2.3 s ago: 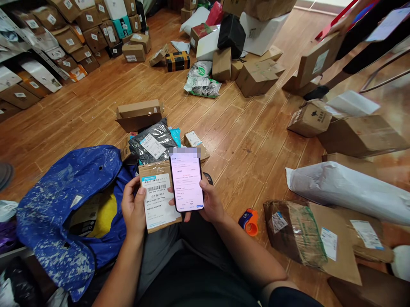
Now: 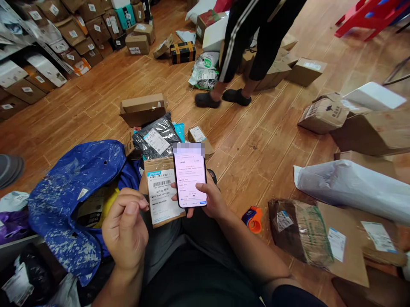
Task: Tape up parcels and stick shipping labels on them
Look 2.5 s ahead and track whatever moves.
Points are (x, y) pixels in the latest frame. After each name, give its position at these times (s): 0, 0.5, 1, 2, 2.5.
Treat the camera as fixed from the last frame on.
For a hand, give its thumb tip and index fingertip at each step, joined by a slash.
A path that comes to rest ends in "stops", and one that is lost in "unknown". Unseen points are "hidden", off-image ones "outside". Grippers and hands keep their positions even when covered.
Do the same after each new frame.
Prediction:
left hand: (134, 201)/(143, 209) (146, 196)/(153, 202) (180, 204)/(191, 191) (167, 202)/(177, 191) (182, 211)/(194, 204)
right hand: (194, 184)/(181, 170) (199, 176)/(178, 173) (198, 178)/(178, 172) (201, 178)/(179, 178) (202, 178)/(181, 172)

